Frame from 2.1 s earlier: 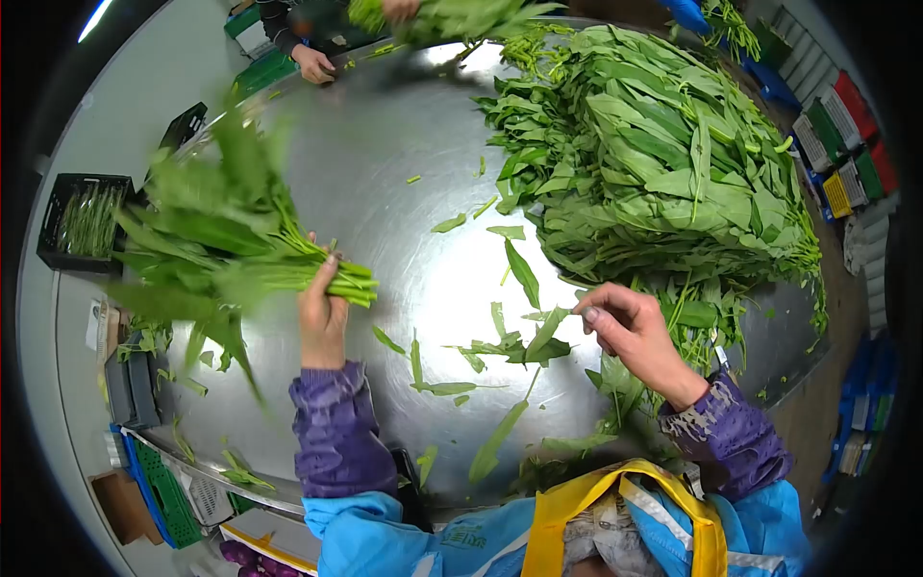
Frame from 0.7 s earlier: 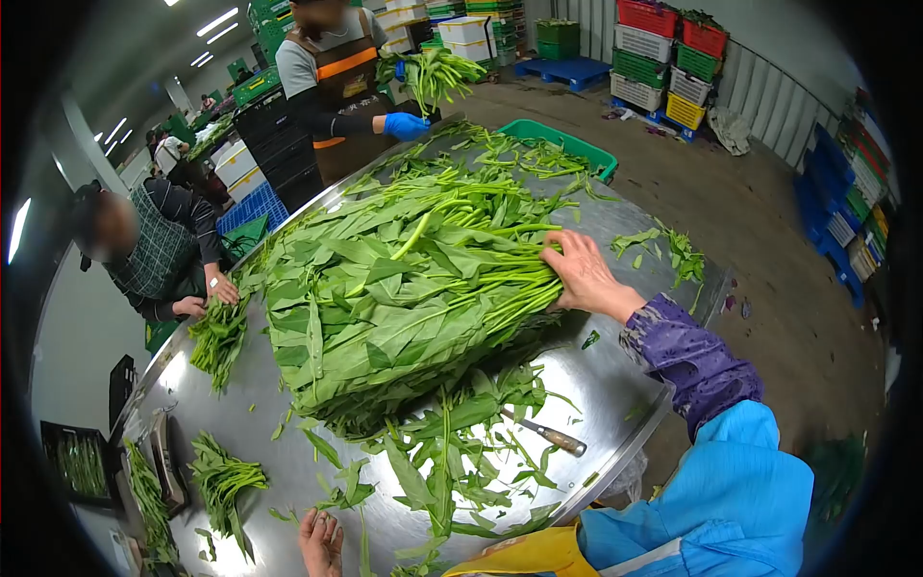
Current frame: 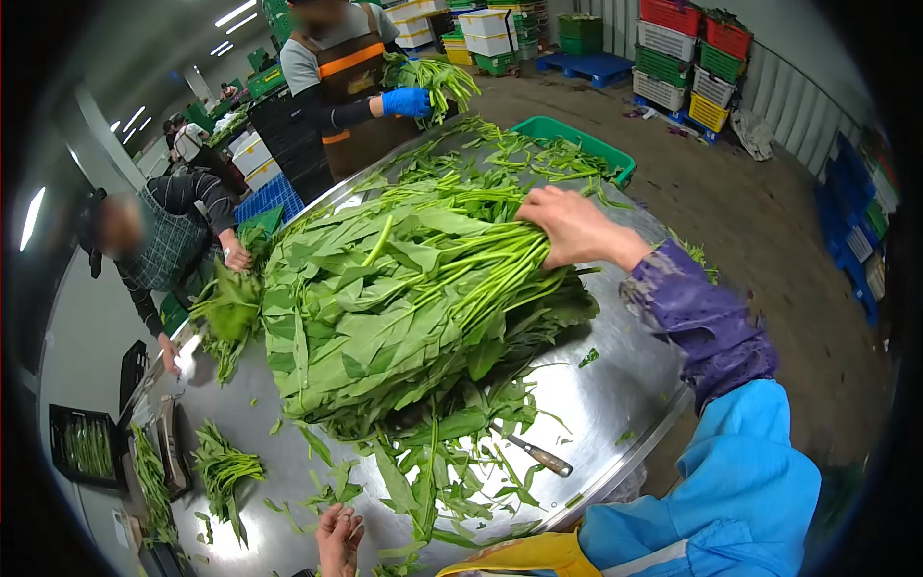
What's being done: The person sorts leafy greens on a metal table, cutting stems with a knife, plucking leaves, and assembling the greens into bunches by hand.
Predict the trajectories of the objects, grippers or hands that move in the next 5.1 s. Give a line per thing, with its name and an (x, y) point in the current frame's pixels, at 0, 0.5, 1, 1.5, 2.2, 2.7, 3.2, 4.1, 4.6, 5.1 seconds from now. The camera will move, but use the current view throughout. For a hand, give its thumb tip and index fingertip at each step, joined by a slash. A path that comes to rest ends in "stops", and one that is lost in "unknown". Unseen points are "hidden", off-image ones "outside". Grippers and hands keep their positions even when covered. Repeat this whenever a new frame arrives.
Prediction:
large bunch of leafy greens: (425, 296) (425, 313) (428, 306) (405, 330) (423, 347) (423, 348) (251, 494) (351, 505) (355, 498) (337, 516)
left hand: (346, 519)/(341, 507) (360, 518)/(360, 510) (370, 519)/(368, 508) (499, 351)/(504, 336) (488, 380)/(494, 366) (485, 367)/(493, 352) (392, 548)/(369, 509) (380, 567)/(352, 542) (397, 521)/(412, 497) (366, 520)/(362, 500)
right hand: (546, 264)/(523, 218) (545, 309)/(514, 256) (543, 266)/(523, 234) (514, 353)/(509, 308) (521, 341)/(502, 292) (492, 359)/(497, 329) outside/(365, 486) (425, 504)/(408, 519) (426, 522)/(431, 528) (488, 469)/(491, 448)

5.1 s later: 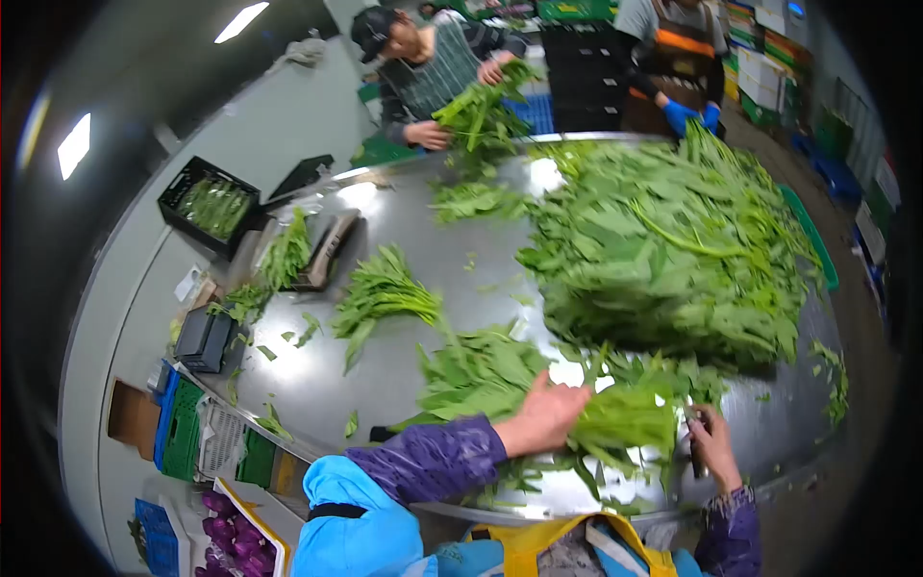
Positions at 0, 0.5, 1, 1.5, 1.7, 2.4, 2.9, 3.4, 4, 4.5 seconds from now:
large bunch of leafy greens: (541, 397) (537, 408) (530, 414) (513, 418) (519, 417) (551, 432) (574, 433) (590, 424) (503, 404) (499, 410)
wooden-handled knife: (694, 437) (677, 430) (599, 412) (653, 471) (662, 441) (684, 424) stops
left hand: (566, 415)/(583, 394) (570, 417)/(559, 387) (569, 414)/(557, 390) (566, 409)/(558, 388) (562, 401)/(548, 374) (557, 367)/(521, 309) (553, 470)/(543, 447) (599, 493)/(603, 474) (466, 425)/(458, 387) (445, 424)/(438, 419)
right hand: (689, 426)/(692, 413) (677, 461)/(684, 444) (600, 427)/(611, 417) (652, 485)/(665, 473) (659, 470)/(672, 459) (592, 405)/(556, 409) (587, 409)/(565, 406) (603, 404)/(611, 390) (551, 507)/(549, 491) (622, 437)/(620, 430)

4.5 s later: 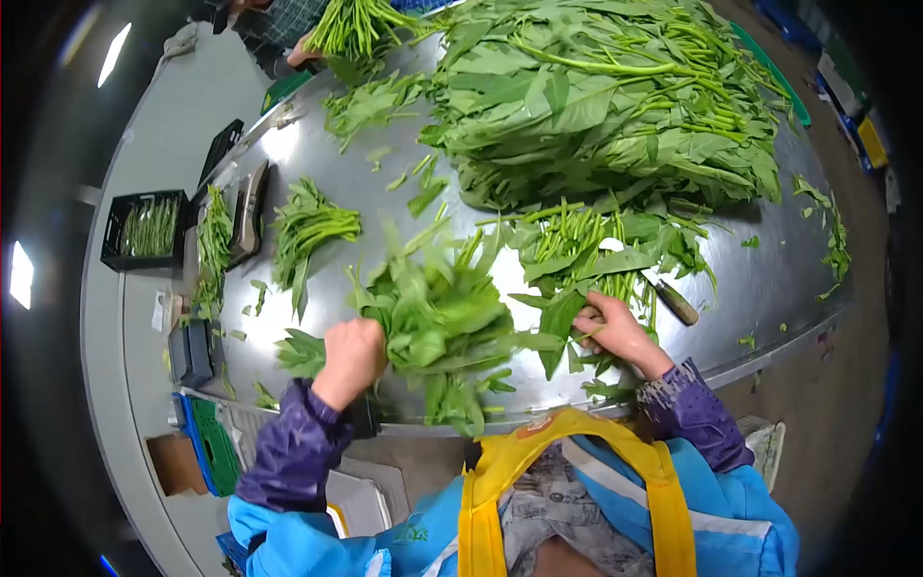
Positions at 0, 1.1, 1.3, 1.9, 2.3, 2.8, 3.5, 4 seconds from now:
large bunch of leafy greens: (430, 317) (433, 340) (438, 344) (447, 339) (457, 342) (454, 334) (466, 335) (481, 337)
left hand: (378, 351)/(368, 350) (368, 376)/(400, 316) (373, 375)/(408, 320) (367, 386)/(393, 327) (373, 388)/(390, 333) (375, 383)/(381, 328) (398, 380)/(392, 333) (403, 383)/(423, 331)
right hand: (581, 314)/(579, 304) (494, 312)/(503, 318) (511, 296)/(516, 307) (535, 293)/(534, 253) (531, 280)/(539, 222) (607, 239)/(602, 222) (612, 235)/(613, 206) (619, 226)/(622, 224)

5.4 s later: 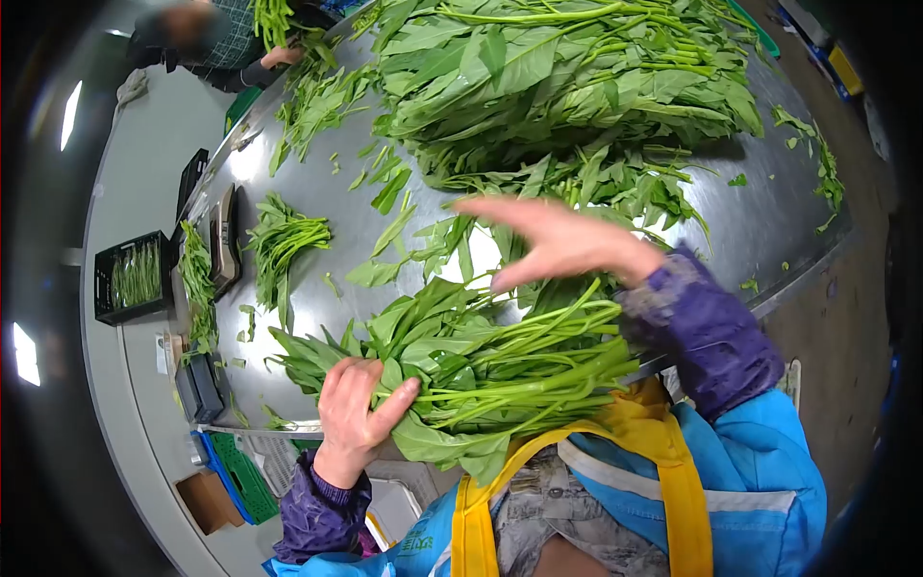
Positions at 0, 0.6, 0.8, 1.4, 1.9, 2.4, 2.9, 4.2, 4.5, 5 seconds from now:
large bunch of leafy greens: (461, 372) (433, 323) (440, 327) (455, 358) (454, 352) (460, 351) (453, 329) (449, 326) (412, 311) (447, 319)
left hand: (394, 397)/(415, 373) (396, 388)/(336, 331) (401, 389)/(342, 331) (401, 400)/(369, 352) (404, 400)/(372, 349) (413, 403)/(372, 341) (415, 393)/(364, 326) (421, 393)/(370, 325) (405, 380)/(370, 336) (419, 384)/(374, 332)
right hand: (497, 288)/(459, 203) (581, 228)/(571, 176) (524, 273)/(513, 256) (649, 143)/(652, 142) (503, 318)/(491, 290) (516, 297)/(511, 279) (617, 175)/(574, 168) (564, 172)/(568, 177) (473, 337)/(477, 331) (556, 258)/(556, 258)

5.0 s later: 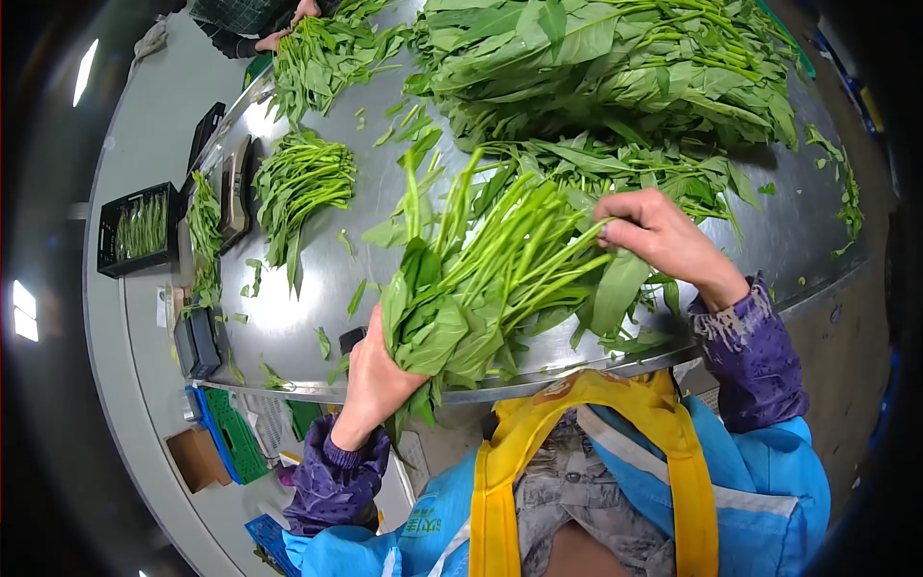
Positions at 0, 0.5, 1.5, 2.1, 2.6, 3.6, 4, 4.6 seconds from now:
large bunch of leafy greens: (476, 286) (458, 301) (482, 343) (477, 351) (487, 338) (479, 343) (482, 351) (468, 342)
left hand: (440, 353)/(397, 293) (427, 377)/(400, 311) (472, 426)/(465, 358) (475, 424)/(469, 358) (455, 412)/(459, 370) (449, 424)/(450, 370) (456, 427)/(457, 368) (439, 399)/(439, 360)
right hand: (603, 233)/(599, 234) (528, 294)/(502, 283) (554, 317)/(556, 316) (553, 320)/(541, 315) (654, 189)/(646, 166) (637, 186)/(636, 165) (582, 204)/(582, 197) (623, 155)/(612, 143)

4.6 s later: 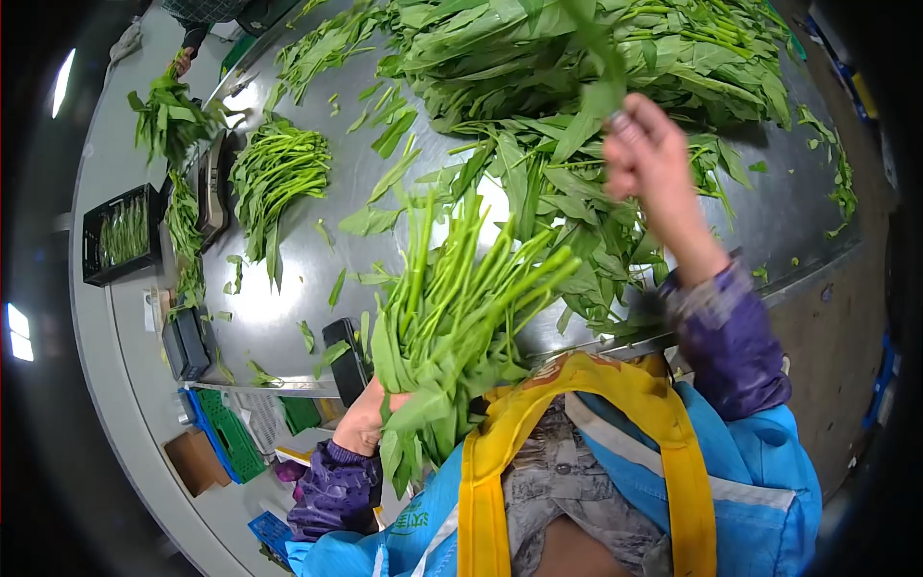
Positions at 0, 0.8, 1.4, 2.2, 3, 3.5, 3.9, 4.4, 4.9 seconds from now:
large bunch of leafy greens: (450, 332) hidden hidden hidden hidden hidden hidden (437, 285) (460, 330)
right hand: (608, 131)/(595, 118) (638, 124)/(629, 131) (571, 147)/(574, 148) (501, 265)/(484, 282) (485, 307)/(486, 313) (751, 82)/(720, 67) (598, 307)/(551, 170) (522, 197)/(500, 141) (514, 207)/(485, 129)

